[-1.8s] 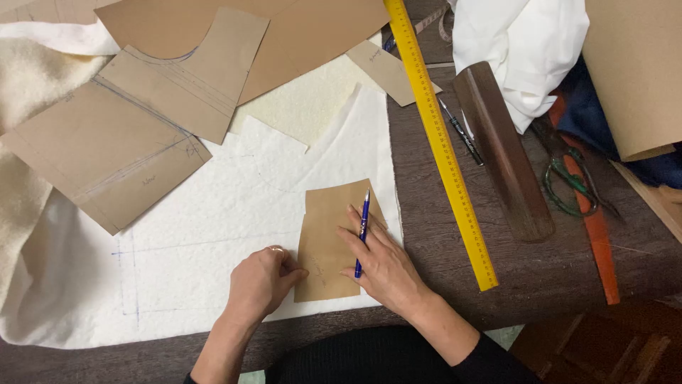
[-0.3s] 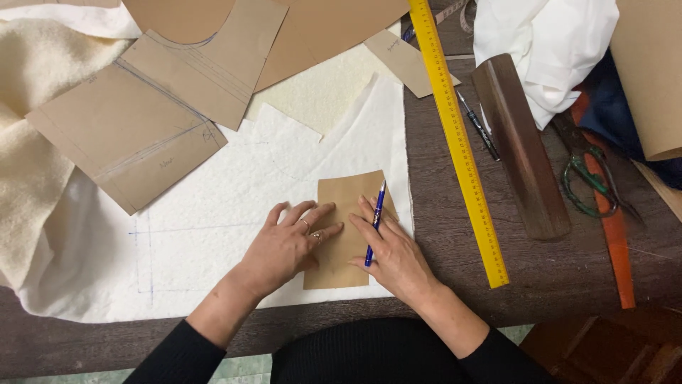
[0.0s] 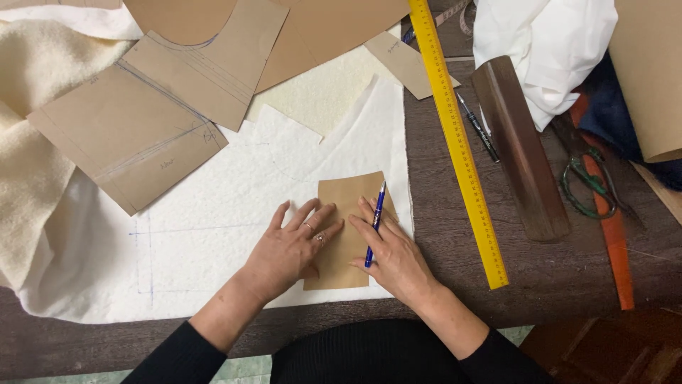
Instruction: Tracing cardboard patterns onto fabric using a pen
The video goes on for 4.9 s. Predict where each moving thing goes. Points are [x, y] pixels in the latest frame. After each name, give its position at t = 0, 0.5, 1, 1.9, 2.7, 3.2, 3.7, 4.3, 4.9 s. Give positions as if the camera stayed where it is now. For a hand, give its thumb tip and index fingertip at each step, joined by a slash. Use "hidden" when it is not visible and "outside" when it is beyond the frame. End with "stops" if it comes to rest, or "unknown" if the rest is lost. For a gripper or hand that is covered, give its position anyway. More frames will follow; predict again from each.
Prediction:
blue ballpoint pen: [375, 225] [376, 224] [388, 217] [419, 151] [421, 155] [419, 153] [429, 143] [412, 207] [411, 209]
left hand: [312, 274]/[336, 226] [335, 248]/[345, 224] [344, 241]/[360, 213] [363, 235]/[381, 196] [369, 222]/[382, 195] [366, 228]/[384, 199] [355, 237]/[362, 206] [336, 235]/[362, 207] [333, 235]/[312, 201]
right hand: [355, 263]/[350, 219] [357, 263]/[351, 211] [365, 239]/[360, 203] [388, 166]/[387, 158] [390, 164]/[392, 159] [391, 164]/[388, 156] [432, 153]/[407, 150] [390, 219]/[384, 206] [387, 220]/[385, 211]

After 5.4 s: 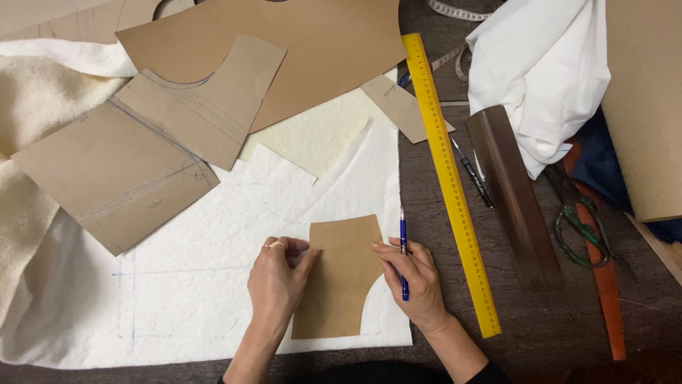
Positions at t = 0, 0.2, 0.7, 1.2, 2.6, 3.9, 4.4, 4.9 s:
blue ballpoint pen: [404, 254] [404, 252] [407, 246] [400, 236] [400, 237] [399, 238] [400, 238] [403, 231]
right hand: [382, 259]/[378, 254] [383, 256]/[377, 251] [393, 252]/[380, 245] [376, 249]/[378, 238] [375, 249]/[375, 237] [375, 250]/[375, 239] [376, 250]/[375, 238] [376, 263]/[377, 229]

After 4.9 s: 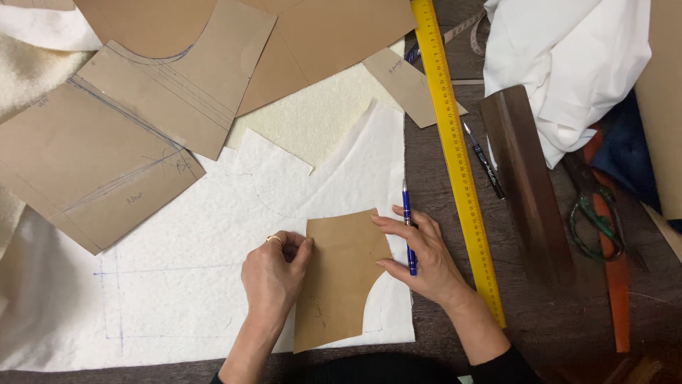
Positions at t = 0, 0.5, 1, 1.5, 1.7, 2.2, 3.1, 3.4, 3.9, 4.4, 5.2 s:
left hand: [305, 242]/[305, 252] [308, 245]/[304, 253] [308, 245]/[305, 253] [309, 246]/[306, 253] [309, 246]/[306, 254] [311, 246]/[306, 253] [303, 273]/[290, 269] [304, 301]/[289, 290] [312, 283]/[299, 268] [313, 268]/[300, 266] [308, 264]/[305, 275]
right hand: [378, 261]/[380, 226] [379, 265]/[380, 232] [379, 261]/[379, 233] [378, 258]/[380, 234] [379, 258]/[380, 235] [377, 255]/[380, 236] [381, 257]/[384, 240] [381, 256]/[385, 236] [383, 257]/[383, 228] [382, 254]/[382, 229] [380, 257]/[385, 242]

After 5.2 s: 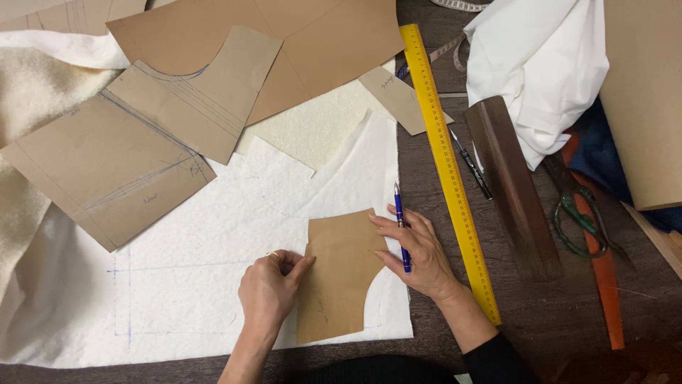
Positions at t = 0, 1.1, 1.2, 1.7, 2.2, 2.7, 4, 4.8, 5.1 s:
blue ballpoint pen: [402, 226] [401, 228] [401, 227] [429, 220] [415, 224] [403, 229] stops
left hand: [308, 259]/[305, 270] [307, 259]/[304, 271] [307, 259]/[304, 271] [308, 257]/[304, 270] [307, 257]/[303, 269] [309, 261]/[301, 270] [307, 289]/[296, 300] stops
right hand: [376, 251]/[379, 235] [376, 252]/[377, 234] [376, 252]/[377, 233] [413, 228]/[402, 222] [394, 235]/[389, 225] [373, 255]/[378, 236] stops

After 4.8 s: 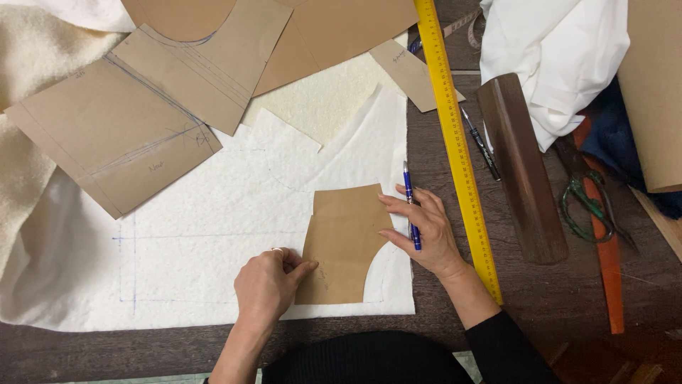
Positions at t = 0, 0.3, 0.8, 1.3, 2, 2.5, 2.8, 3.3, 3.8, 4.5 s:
right hand: [379, 231]/[389, 211] [380, 230]/[389, 210] [379, 231]/[389, 210] [401, 210]/[391, 206] [393, 220]/[386, 210] [382, 227]/[389, 214] [389, 220]/[389, 213] [404, 211]/[389, 210] [383, 226]/[387, 210] [382, 226]/[389, 211]

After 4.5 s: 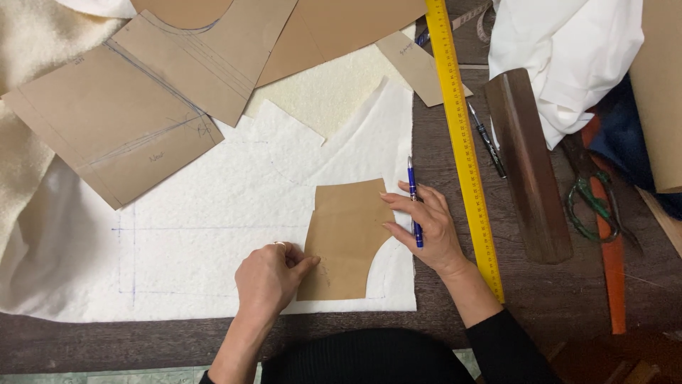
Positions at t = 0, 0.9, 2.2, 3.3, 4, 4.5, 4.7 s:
left hand: [314, 259]/[302, 270] [314, 259]/[303, 269] [335, 262]/[361, 235] [327, 261]/[299, 225] [315, 272]/[296, 257] [315, 272]/[301, 259] [315, 273]/[301, 260]

